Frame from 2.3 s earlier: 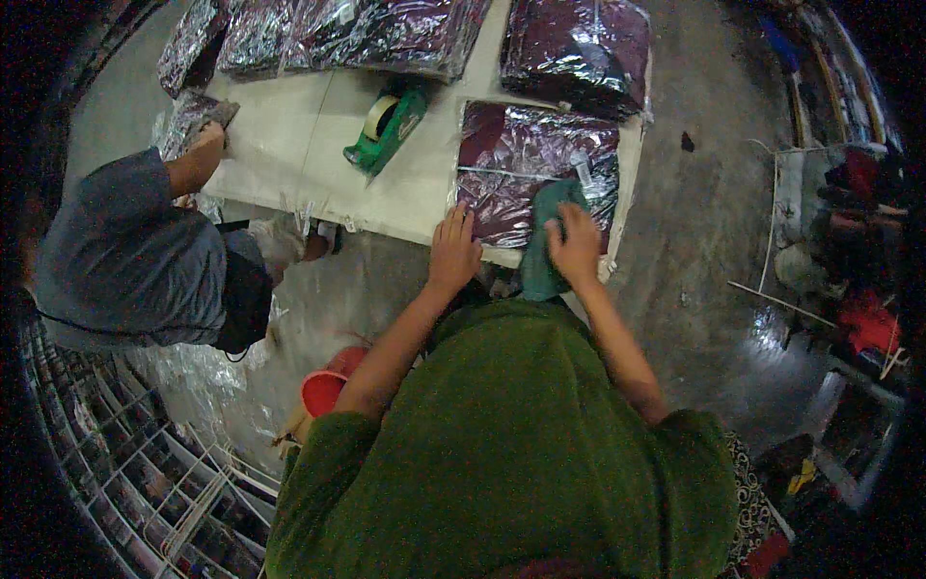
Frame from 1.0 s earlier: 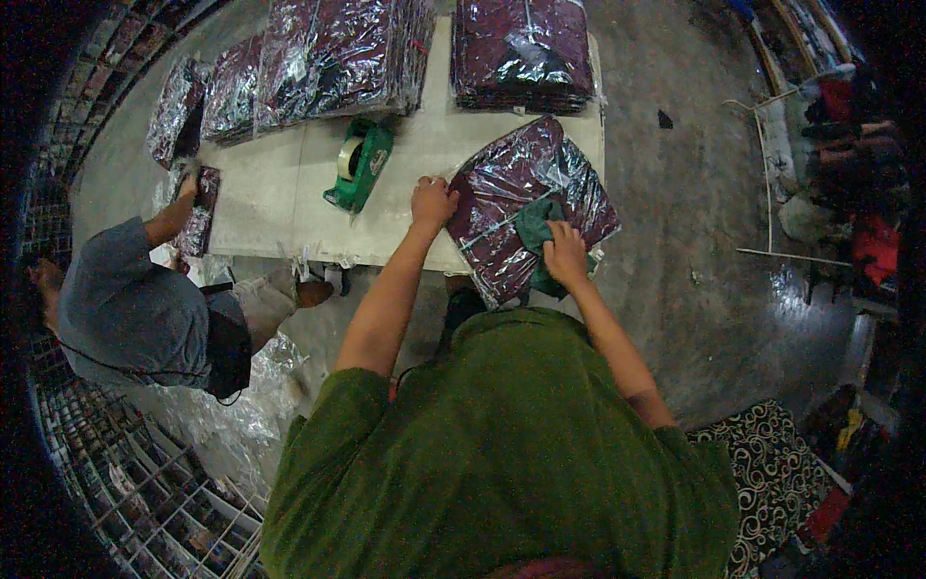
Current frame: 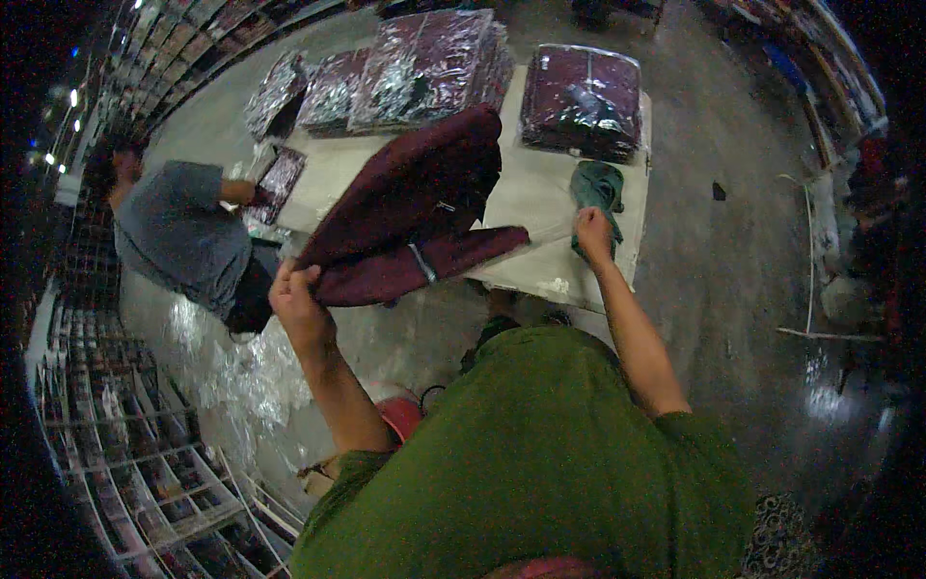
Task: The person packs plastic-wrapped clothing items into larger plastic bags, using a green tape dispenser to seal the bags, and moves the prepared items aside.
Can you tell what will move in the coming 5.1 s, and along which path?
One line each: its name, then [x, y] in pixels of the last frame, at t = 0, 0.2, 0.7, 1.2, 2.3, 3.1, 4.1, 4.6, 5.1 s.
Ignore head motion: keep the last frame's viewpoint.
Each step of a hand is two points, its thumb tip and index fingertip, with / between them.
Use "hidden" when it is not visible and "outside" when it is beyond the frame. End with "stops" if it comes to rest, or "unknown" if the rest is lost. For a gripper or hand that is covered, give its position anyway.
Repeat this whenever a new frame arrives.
folded maroon zip jacket: [412, 210] [382, 269] [329, 446] [312, 546] [201, 425] [214, 335] [226, 235] stops
clear plastic bag: [543, 246] [521, 284] [432, 317] [415, 331] hidden hidden hidden hidden hidden
left hand: [310, 266]/[315, 249] [289, 311]/[294, 279] [268, 496]/[266, 488] [314, 577]/[312, 573] [201, 460]/[202, 459] [216, 345]/[213, 340] [218, 371]/[222, 373] [246, 357]/[251, 350] [372, 293]/[381, 296]
right hand: [580, 209]/[584, 211] [542, 212]/[553, 181] [422, 342]/[411, 334] [432, 311]/[445, 309] [255, 373]/[271, 386] [220, 325]/[228, 329] [329, 318]/[338, 309] [383, 372]/[392, 379] [471, 418]/[472, 420]

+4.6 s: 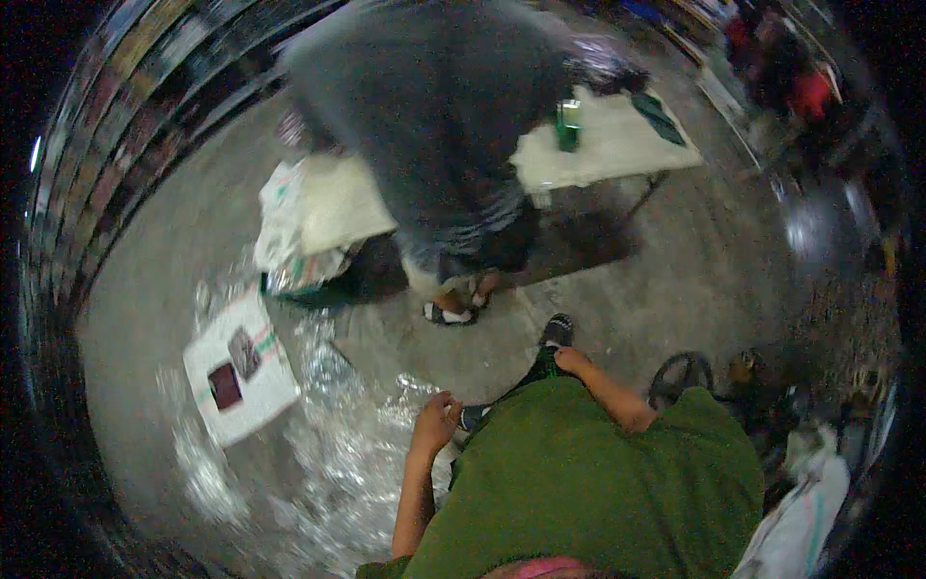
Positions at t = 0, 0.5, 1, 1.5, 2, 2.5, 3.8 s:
green cloth: [658, 119] [658, 119] [658, 119] [658, 119] [658, 119] [653, 114] [685, 92]
plastic-wrapped maroon jacket: [533, 52] [533, 52] [511, 52] [510, 54] [512, 48] [553, 34] [654, 94]
left hand: [460, 409]/[451, 403] [609, 189]/[607, 197] [521, 81]/[524, 84] [513, 82]/[502, 101] [497, 59]/[494, 65] [546, 40]/[538, 38] [648, 135]/[647, 135]
right hand: [556, 357]/[563, 360] [645, 331]/[644, 337] [664, 256]/[661, 263] [660, 163]/[659, 165] [660, 159]/[657, 161] [656, 151]/[653, 151] [664, 138]/[655, 122]

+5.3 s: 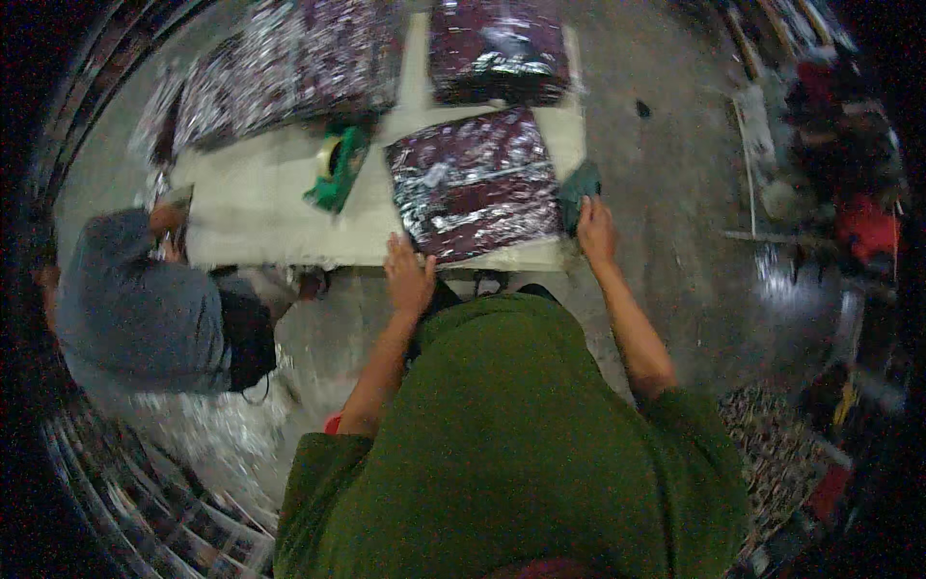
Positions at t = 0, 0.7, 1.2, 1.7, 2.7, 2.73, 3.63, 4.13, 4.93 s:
green cloth: [579, 193] [424, 163] [468, 228] [474, 231] [467, 237] [462, 239] [487, 154] [423, 168] [531, 142]
plastic-wrapped maroon jacket: [475, 184] [482, 179] [473, 183] [474, 170] [491, 207] [491, 207] [481, 215] [491, 214] [481, 216]
left hand: [432, 257]/[402, 235] [452, 270]/[427, 244] [451, 272]/[425, 245] [446, 269]/[415, 242] [486, 279]/[480, 259] [481, 276]/[473, 256] [428, 228]/[405, 206] [427, 229]/[404, 206] [420, 233]/[399, 204]
right hand: [576, 204]/[580, 202] [398, 173]/[393, 152] [496, 254]/[484, 233] [484, 259]/[471, 243] [503, 261]/[503, 238] [496, 258]/[494, 234] [489, 173]/[499, 161] [409, 159]/[398, 138] [530, 153]/[532, 134]

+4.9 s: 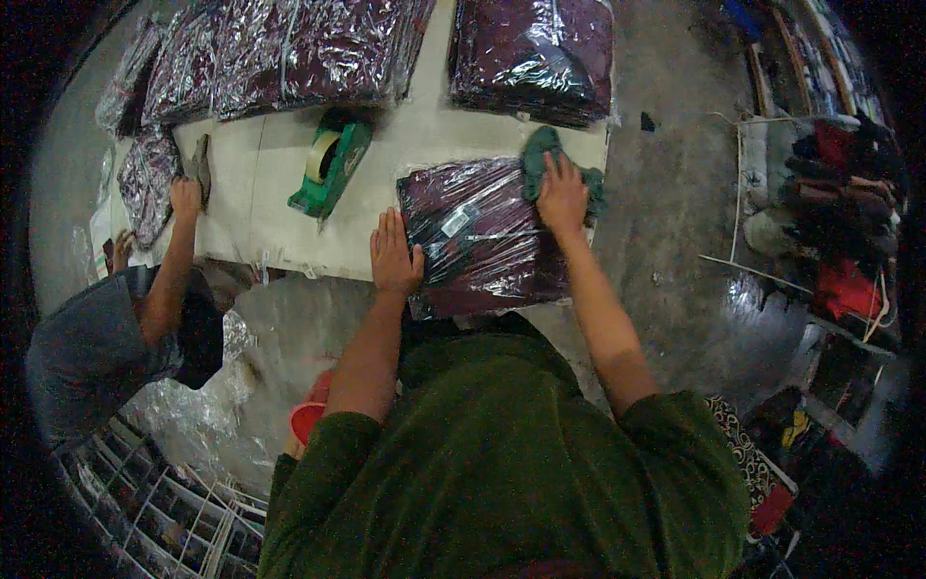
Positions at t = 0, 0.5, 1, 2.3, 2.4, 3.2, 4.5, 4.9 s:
green cloth: [554, 171] [450, 221] [591, 196] [546, 188] [486, 211] [500, 177] [514, 247] [611, 316]
left hand: [416, 244]/[396, 211] [409, 249]/[395, 217] [411, 244]/[396, 213] [414, 243]/[395, 211] [417, 244]/[396, 213] [413, 240]/[396, 210] [450, 253]/[435, 222] [534, 166]/[521, 135]
right hand: [546, 176]/[551, 155] [441, 249]/[442, 226] [613, 236]/[616, 218] [522, 198]/[542, 172] [474, 230]/[480, 191] [511, 184]/[515, 155] [517, 285]/[522, 253] [647, 316]/[631, 297]

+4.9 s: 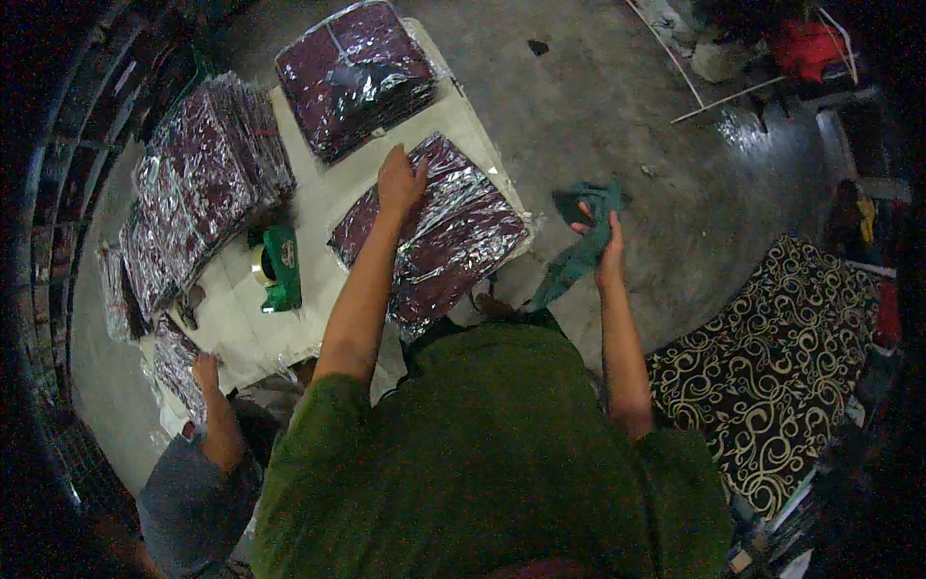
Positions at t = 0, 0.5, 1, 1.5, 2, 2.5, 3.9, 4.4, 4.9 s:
green cloth: [582, 234] [580, 223] [495, 213] [493, 218] [506, 245] [424, 269] [397, 289] [375, 181] [370, 220]
plastic-wrapped maroon jacket: [431, 232] [447, 245] [421, 265] [397, 250] [410, 205] [431, 207] [434, 219] [429, 232] [433, 214]
left hand: [423, 159]/[399, 144] [419, 161]/[417, 172] [341, 213]/[345, 217] [257, 183]/[273, 191] [298, 277]/[292, 269] [368, 296]/[364, 293] [396, 324]/[388, 319] [397, 312]/[401, 315] [403, 308]/[398, 320]
right hand: [613, 211]/[591, 204] [608, 241]/[589, 210] [489, 230]/[492, 212] [487, 247]/[498, 211] [509, 268]/[500, 249] [410, 309]/[408, 294] [413, 330]/[394, 319] [372, 194]/[373, 177] [373, 238]/[377, 212]

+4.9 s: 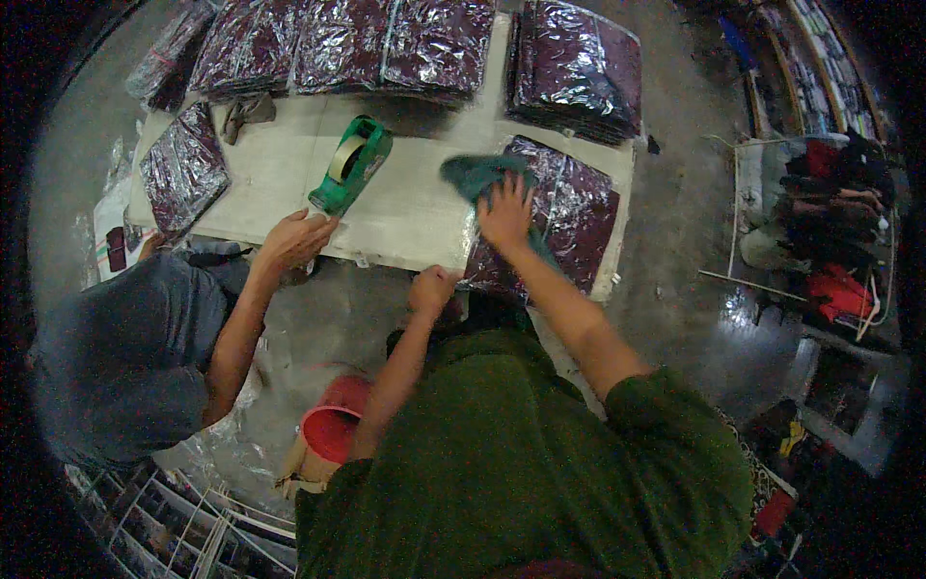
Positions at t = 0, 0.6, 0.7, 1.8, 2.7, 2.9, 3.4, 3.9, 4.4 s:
green cloth: [489, 184] [488, 261] [521, 261] [566, 209] [525, 225] [503, 266] [523, 223] [598, 188] [619, 184]
plastic-wrapped maroon jacket: [546, 220] [545, 222] [546, 222] [493, 217] [506, 205] [505, 204] [502, 207] [505, 209] [502, 229]
left hand: [459, 275]/[443, 282] [452, 271]/[435, 275] [454, 275]/[438, 280] [460, 263]/[438, 228] [460, 256]/[440, 223] [461, 256]/[439, 224] [460, 256]/[437, 222] [444, 214]/[423, 189] [414, 273]/[413, 262]
right hand: [482, 201]/[498, 182] [508, 296]/[504, 276] [540, 291]/[542, 271] [548, 203]/[562, 189] [502, 262]/[509, 248] [517, 287]/[516, 274] [529, 242]/[535, 232] [582, 201]/[590, 189] [577, 208]/[590, 193]

